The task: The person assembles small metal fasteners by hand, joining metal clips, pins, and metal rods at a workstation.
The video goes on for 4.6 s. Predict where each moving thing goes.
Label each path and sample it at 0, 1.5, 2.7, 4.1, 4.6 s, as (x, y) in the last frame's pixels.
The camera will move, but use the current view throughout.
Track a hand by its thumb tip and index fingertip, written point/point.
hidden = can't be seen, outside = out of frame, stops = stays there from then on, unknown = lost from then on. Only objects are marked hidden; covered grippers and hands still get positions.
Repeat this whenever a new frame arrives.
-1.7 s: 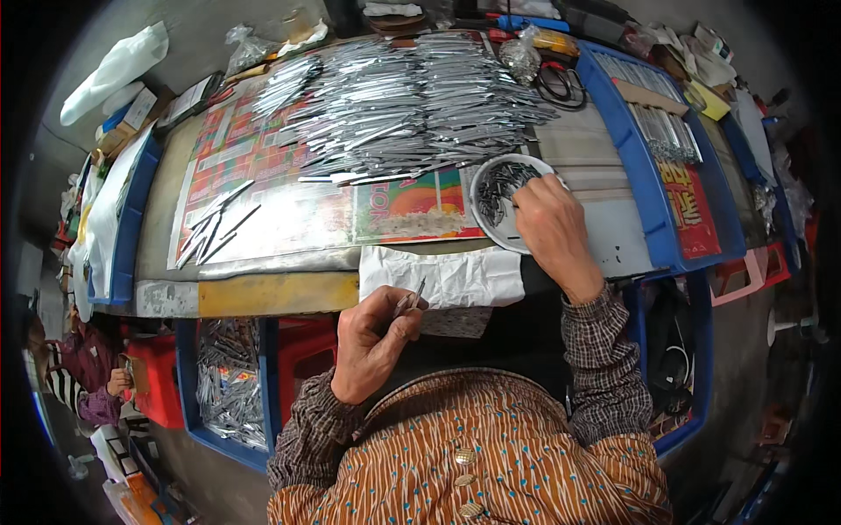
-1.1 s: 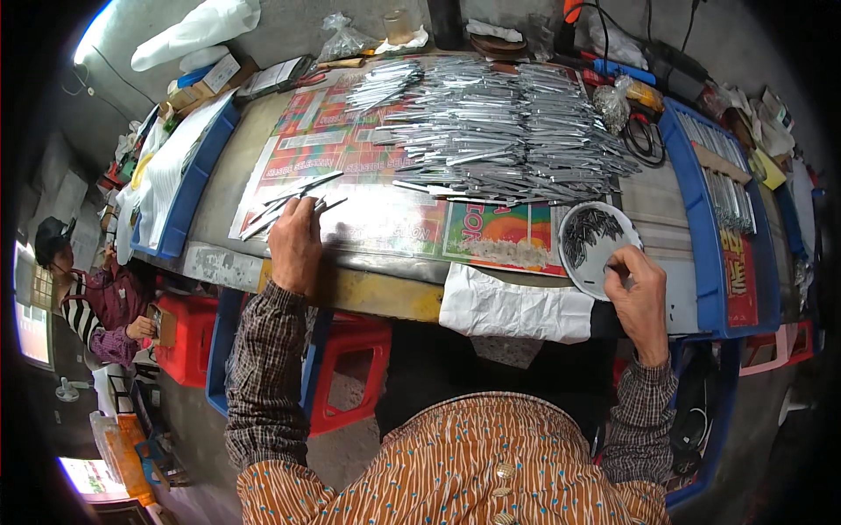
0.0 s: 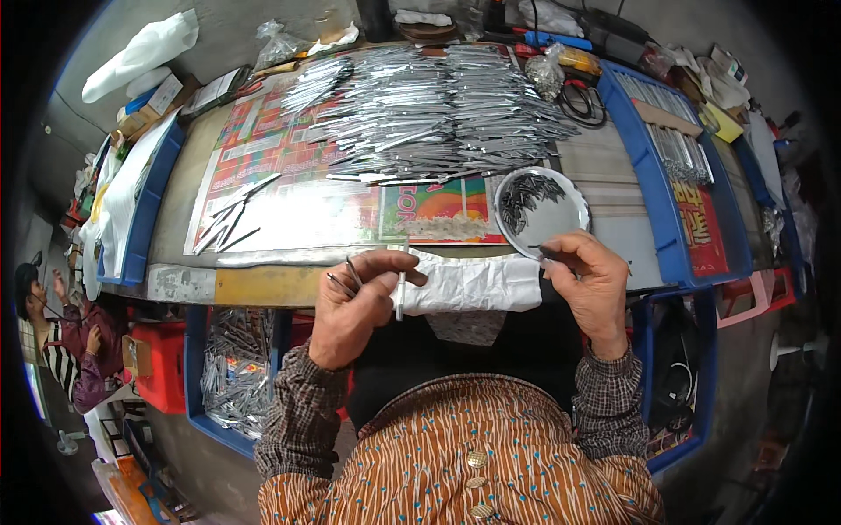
bunch of silver metal rods: (347, 280) (432, 314) (435, 337) (408, 323) (300, 293)
silver metal rod: (401, 282) (469, 290) (477, 320) hidden hidden
small dark metal pin: (540, 253) (479, 301) (496, 300) hidden hidden
left hand: (392, 279)/(408, 263) (471, 307)/(464, 309) (470, 328)/(454, 325) (429, 306)/(430, 298) (317, 269)/(332, 274)
right hand: (548, 262)/(546, 246) (491, 308)/(489, 290) (500, 298)/(496, 289) (539, 248)/(540, 243) (541, 208)/(543, 212)

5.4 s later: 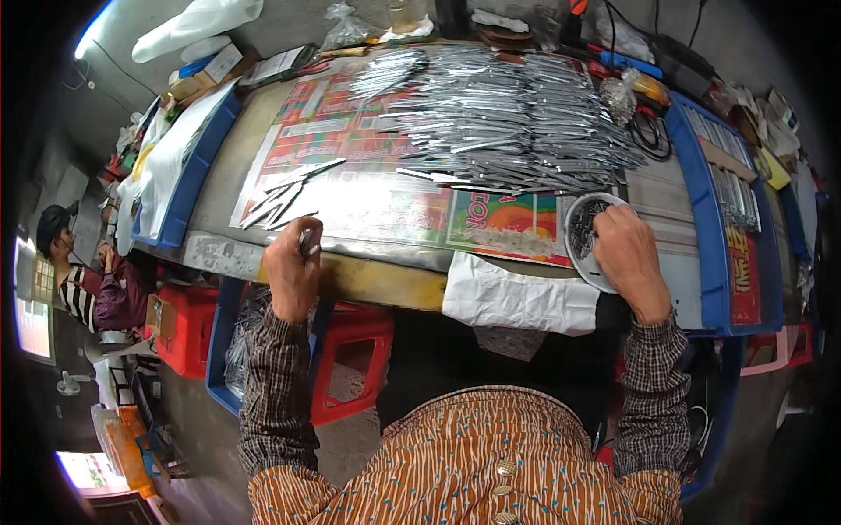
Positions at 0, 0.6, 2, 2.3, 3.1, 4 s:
bunch of silver metal rods: (307, 241) (300, 216) (466, 331) (481, 355) (487, 363) (462, 355)
silver metal rod: (297, 218) (312, 211) (524, 325) (542, 344) (534, 342) hidden
small dark metal pin: hidden (608, 244) (558, 317) (553, 326) (539, 331) hidden
left hand: (316, 231)/(313, 224) (287, 216)/(288, 210) (515, 334)/(504, 327) (520, 348)/(521, 340) (509, 344)/(517, 337) (486, 337)/(490, 333)
right hand: (604, 234)/(606, 236) (614, 249)/(617, 244) (568, 316)/(566, 310) (563, 323)/(556, 313) (547, 333)/(545, 328) (613, 285)/(615, 275)

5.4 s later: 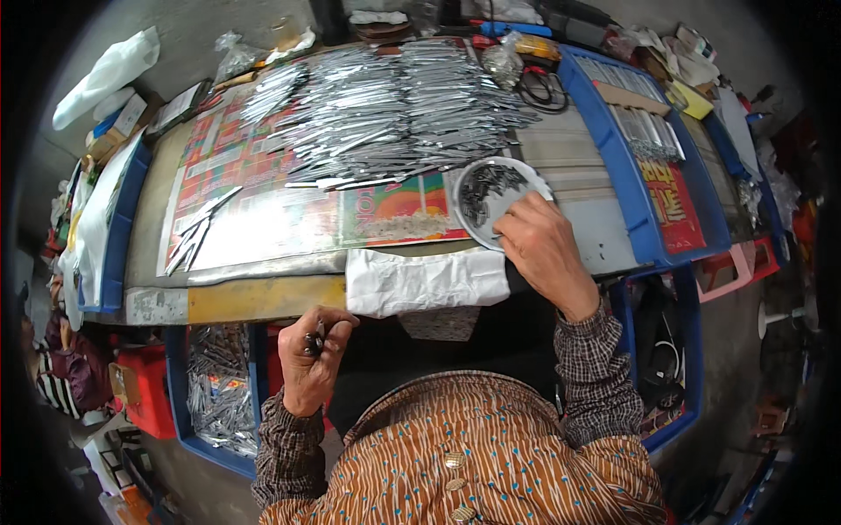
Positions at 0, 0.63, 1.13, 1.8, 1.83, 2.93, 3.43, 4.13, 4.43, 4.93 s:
bunch of silver metal rods: (313, 344) (208, 241) (240, 199) (321, 310) (334, 314) (409, 350) (428, 348) (192, 272) (187, 259) (234, 239)
silver metal rod: (223, 198) (223, 198) (236, 192) (337, 286) (353, 292) (433, 325) (438, 321) hidden hidden hidden
small dark metal pin: hidden (513, 221) (517, 221) (496, 260) (493, 267) (446, 303) (458, 303) hidden hidden hidden
left hand: (342, 326)/(350, 324) (208, 252)/(206, 236) (226, 203)/(226, 197) (350, 292)/(351, 282) (362, 297)/(362, 287) (439, 329)/(431, 322) (436, 333)/(431, 321) (193, 275)/(188, 265) (181, 267)/(180, 252) (219, 239)/(221, 235)
right hand: (510, 233)/(513, 236) (523, 225)/(525, 220) (525, 223)/(522, 210) (505, 263)/(504, 255) (500, 268)/(499, 260) (453, 303)/(449, 298) (460, 302)/(460, 298) (477, 278)/(476, 276) (474, 274)/(476, 273) (481, 270)/(480, 266)

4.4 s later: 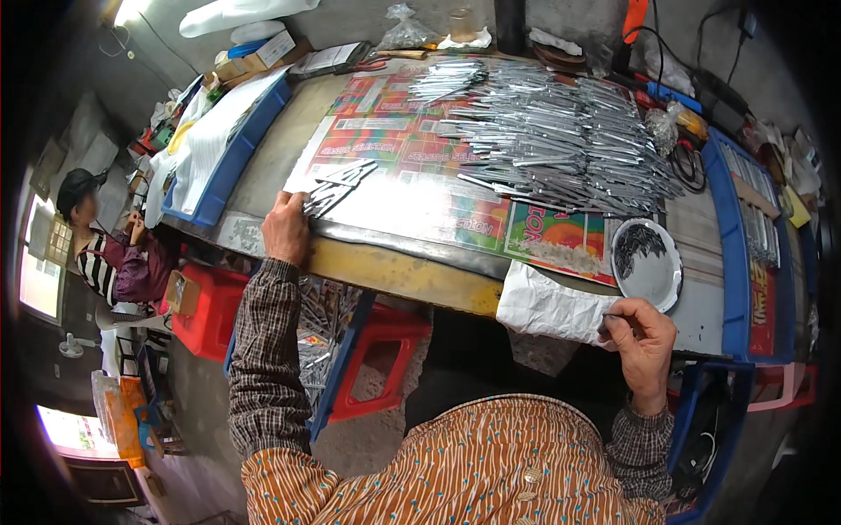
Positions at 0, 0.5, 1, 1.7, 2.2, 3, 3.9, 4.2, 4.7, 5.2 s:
bunch of silver metal rods: (309, 206) (370, 204) (377, 208) (416, 261) (433, 283) (517, 341) (529, 362) (531, 365) (540, 369) (424, 273)
silver metal rod: hidden hidden hidden (456, 236) (476, 262) (559, 338) (582, 353) (577, 351) (580, 353) hidden
small dark metal pin: hidden hidden hidden hidden (657, 279) (651, 317) (605, 336) (597, 335) (596, 341) hidden
left hand: (300, 211)/(303, 196) (354, 199)/(358, 196) (356, 205)/(370, 192) (439, 249)/(435, 245) (460, 276)/(456, 269) (549, 343)/(547, 340) (561, 367)/(560, 356) (561, 364)/(559, 354) (561, 365)/(560, 354) (439, 262)/(444, 258)
right hand: (608, 318)/(609, 317) (614, 315)/(613, 312) (662, 279)/(664, 275) (642, 254)/(644, 259) (660, 283)/(664, 282) (651, 323)/(655, 308) (611, 338)/(609, 329) (603, 338)/(602, 332) (602, 339)/(599, 336) (611, 328)/(609, 323)

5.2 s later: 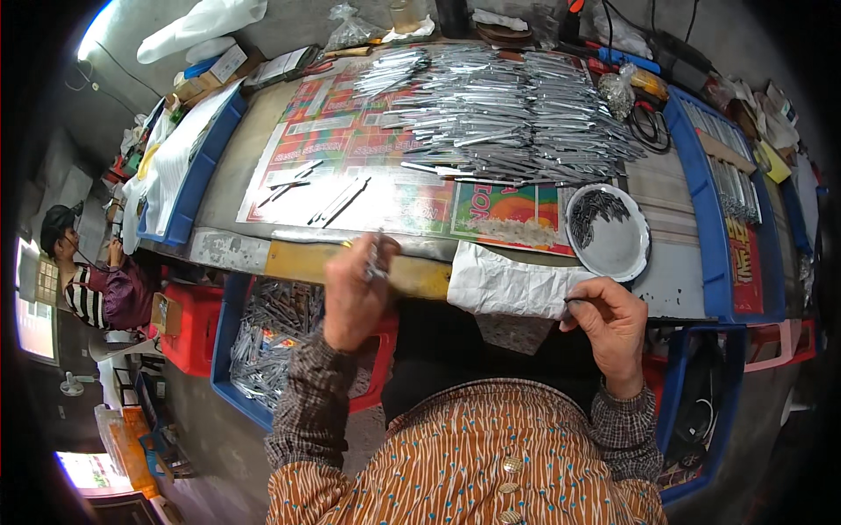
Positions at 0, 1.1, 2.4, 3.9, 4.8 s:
bunch of silver metal rods: (373, 265) (346, 215) (462, 314) (507, 358) (329, 199)
silver metal rod: (325, 207) (345, 195) (493, 304) (530, 321) hidden
small dark metal pin: hidden (601, 220) (602, 271) (544, 315) hidden
left hand: (387, 253)/(392, 248) (330, 221)/(337, 205) (492, 305)/(495, 303) (510, 336)/(520, 318) (321, 206)/(318, 194)
right hand: (572, 302)/(569, 296) (611, 223)/(610, 220) (608, 278)/(607, 265) (547, 321)/(550, 313) (567, 302)/(567, 294)

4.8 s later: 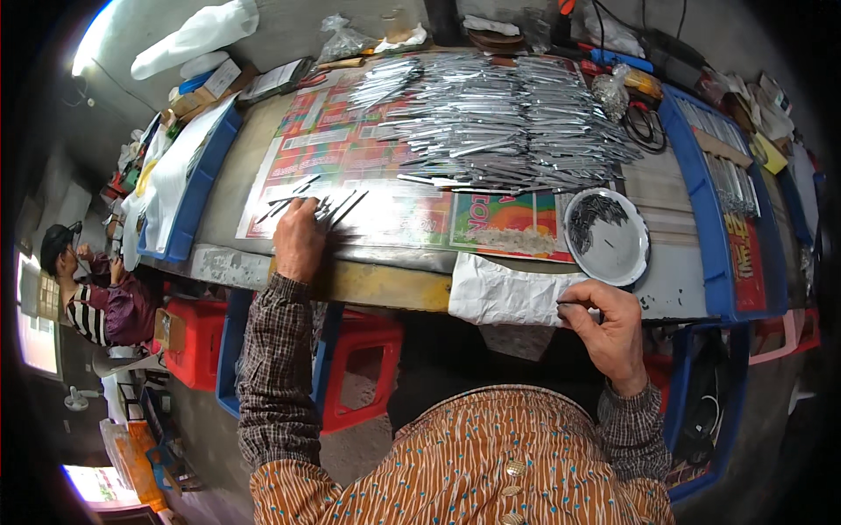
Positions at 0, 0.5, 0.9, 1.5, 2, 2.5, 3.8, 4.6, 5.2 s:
bunch of silver metal rods: (325, 213) (314, 208) (322, 220) (435, 290) (451, 304) (454, 326) (484, 350) (489, 348) (496, 348)
silver metal rod: hidden hidden (343, 199) (470, 278) (496, 291) (495, 350) (529, 327) (532, 325) hidden
small dark metal pin: hidden hidden hidden (602, 244) (588, 282) (591, 289) hidden (540, 311) hidden
left hand: (317, 220)/(314, 208) (313, 215)/(301, 202) (335, 217)/(331, 208) (467, 286)/(471, 286) (493, 302)/(493, 299) (499, 328)/(510, 324) (518, 336)/(520, 332) stops
right hand: (565, 307)/(565, 299) (625, 252)/(625, 246) (611, 244)/(611, 239) (612, 247)/(616, 244) (592, 288)/(596, 278) (591, 296)/(593, 277) unknown

